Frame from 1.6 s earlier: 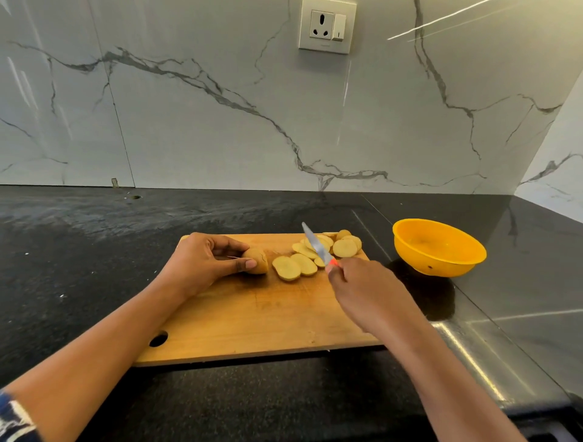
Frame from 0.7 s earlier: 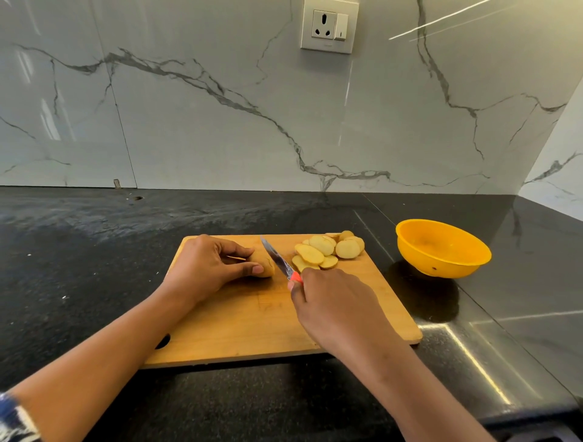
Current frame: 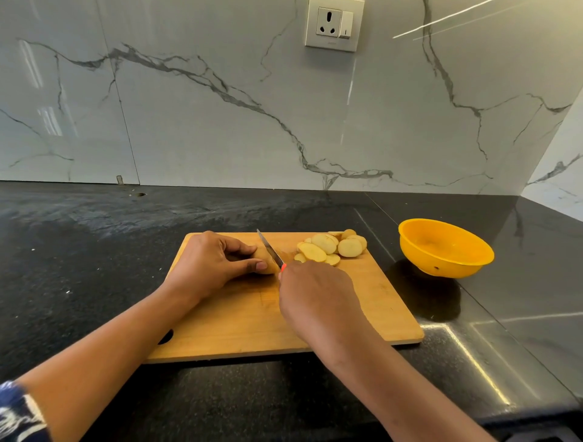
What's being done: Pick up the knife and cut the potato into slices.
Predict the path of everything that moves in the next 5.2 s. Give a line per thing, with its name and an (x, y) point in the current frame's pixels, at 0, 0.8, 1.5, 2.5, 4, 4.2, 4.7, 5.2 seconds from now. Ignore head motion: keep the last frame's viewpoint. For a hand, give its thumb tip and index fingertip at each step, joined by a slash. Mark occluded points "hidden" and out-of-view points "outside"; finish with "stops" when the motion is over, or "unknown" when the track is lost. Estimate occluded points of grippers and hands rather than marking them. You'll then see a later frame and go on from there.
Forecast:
red-handled knife: (278, 261) (292, 301) (306, 307) (293, 266) (323, 251) (313, 255) (292, 270) (288, 268)
right hand: (282, 283)/(283, 277) (297, 327)/(298, 325) (302, 304)/(314, 321) (289, 272)/(296, 275) (320, 253)/(323, 262) (310, 258)/(313, 265) (290, 272)/(295, 281) (286, 272)/(291, 280)

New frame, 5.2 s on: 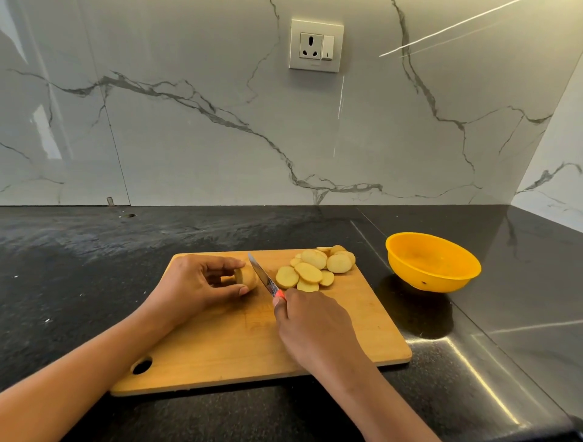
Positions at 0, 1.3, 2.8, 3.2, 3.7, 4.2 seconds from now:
red-handled knife: (272, 288) (287, 290) (266, 282) (265, 281) (257, 274) hidden
right hand: (270, 293)/(277, 300) (286, 298)/(292, 308) (267, 292)/(273, 291) (264, 293)/(272, 293) (261, 293)/(264, 293) (258, 314)/(260, 308)

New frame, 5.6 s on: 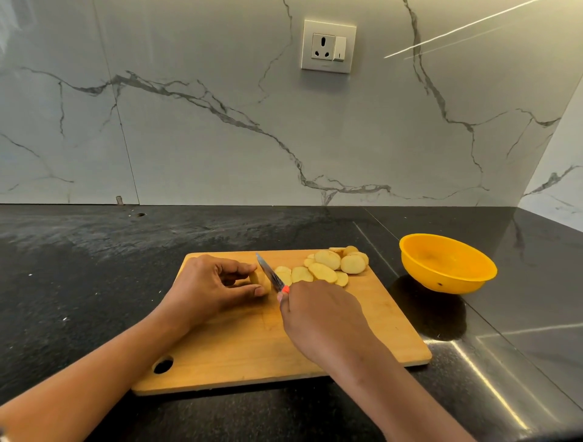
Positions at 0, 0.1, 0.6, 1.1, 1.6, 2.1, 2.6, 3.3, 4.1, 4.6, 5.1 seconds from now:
red-handled knife: (279, 284) (277, 284) (276, 281) (273, 278) (283, 289) (293, 301) (280, 285) (271, 285) (266, 287) (278, 300) (291, 314)
right hand: (276, 291)/(284, 294) (277, 294)/(283, 296) (275, 287)/(282, 298) (275, 288)/(281, 294) (264, 300)/(267, 300) (291, 308)/(299, 323) (274, 289)/(283, 300) (271, 300)/(276, 299) (267, 306)/(270, 308) (262, 307)/(264, 305) (289, 319)/(299, 337)

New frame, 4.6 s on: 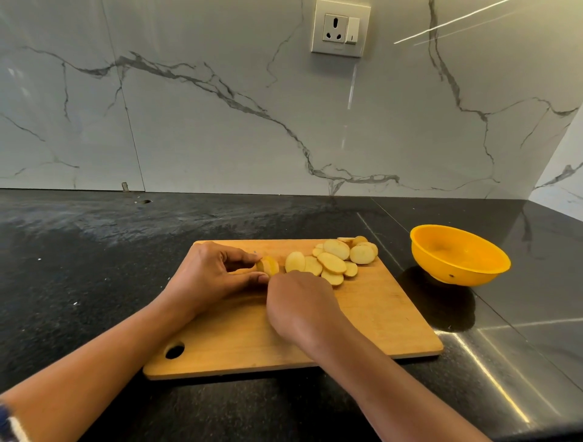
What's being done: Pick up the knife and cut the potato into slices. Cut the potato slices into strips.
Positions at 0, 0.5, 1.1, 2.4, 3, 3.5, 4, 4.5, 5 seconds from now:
red-handled knife: (288, 288) (301, 302) (354, 240) (399, 227) (425, 221) (419, 217) (402, 220) (380, 233) (338, 259)
potato chunk: (262, 267) (260, 269) (254, 275) (314, 250) hidden hidden hidden hidden hidden
thick potato slice: hidden hidden hidden hidden hidden hidden (317, 245) (282, 238) (270, 285)
left hand: (269, 278)/(264, 254) (266, 279)/(262, 250) (259, 289)/(265, 252) (321, 281)/(310, 231) (371, 218)/(366, 225) (370, 208)/(366, 230) (316, 258)/(328, 242) (288, 257)/(299, 232) (260, 295)/(267, 265)
right hand: (272, 295)/(274, 293) (300, 307)/(309, 325) (352, 247)/(349, 266) (397, 231)/(384, 256) (423, 224)/(402, 246) (415, 222)/(396, 246) (398, 226)/(382, 251) (376, 239)/(369, 252) (336, 266)/(335, 261)

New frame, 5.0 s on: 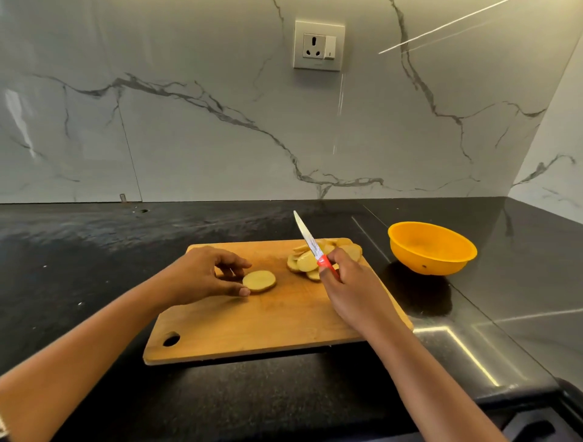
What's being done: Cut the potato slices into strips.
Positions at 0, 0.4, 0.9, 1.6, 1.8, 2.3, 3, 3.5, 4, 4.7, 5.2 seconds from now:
red-handled knife: (319, 254) (316, 256) (317, 259) (299, 277) (304, 273) (309, 271) (296, 276) (271, 279) (261, 275) (269, 291) (264, 281)
left hand: (249, 290)/(256, 263) (269, 292)/(263, 273) (257, 287)/(270, 255) (264, 291)/(257, 281) (263, 273)/(267, 256) (276, 292)/(275, 267) (255, 288)/(254, 260) (257, 287)/(251, 267) (253, 285)/(249, 266) stops
right hand: (317, 260)/(317, 256) (315, 262)/(315, 256) (317, 263)/(316, 258) (295, 282)/(295, 274) (301, 277)/(299, 272) (306, 277)/(304, 270) (294, 281)/(290, 265) (273, 285)/(261, 253) (266, 286)/(256, 253) (278, 319)/(260, 275) (268, 295)/(260, 258)

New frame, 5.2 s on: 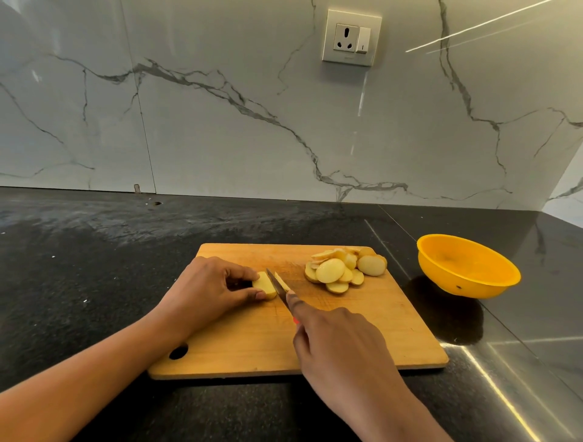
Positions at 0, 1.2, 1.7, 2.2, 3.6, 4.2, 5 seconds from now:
red-handled knife: (282, 294) (282, 314) (273, 289) (260, 283) (328, 273) (334, 271) (337, 271)
left hand: (267, 295)/(261, 270) (264, 286)/(261, 262) (262, 292)/(258, 274) (260, 288)/(258, 275) (279, 294)/(278, 272) (278, 324)/(296, 287) (270, 314)/(287, 287)
right hand: (287, 310)/(279, 267) (293, 346)/(276, 291) (276, 302)/(269, 261) (267, 308)/(258, 283) (328, 280)/(327, 242) (333, 279)/(334, 241) (336, 277)/(337, 239)

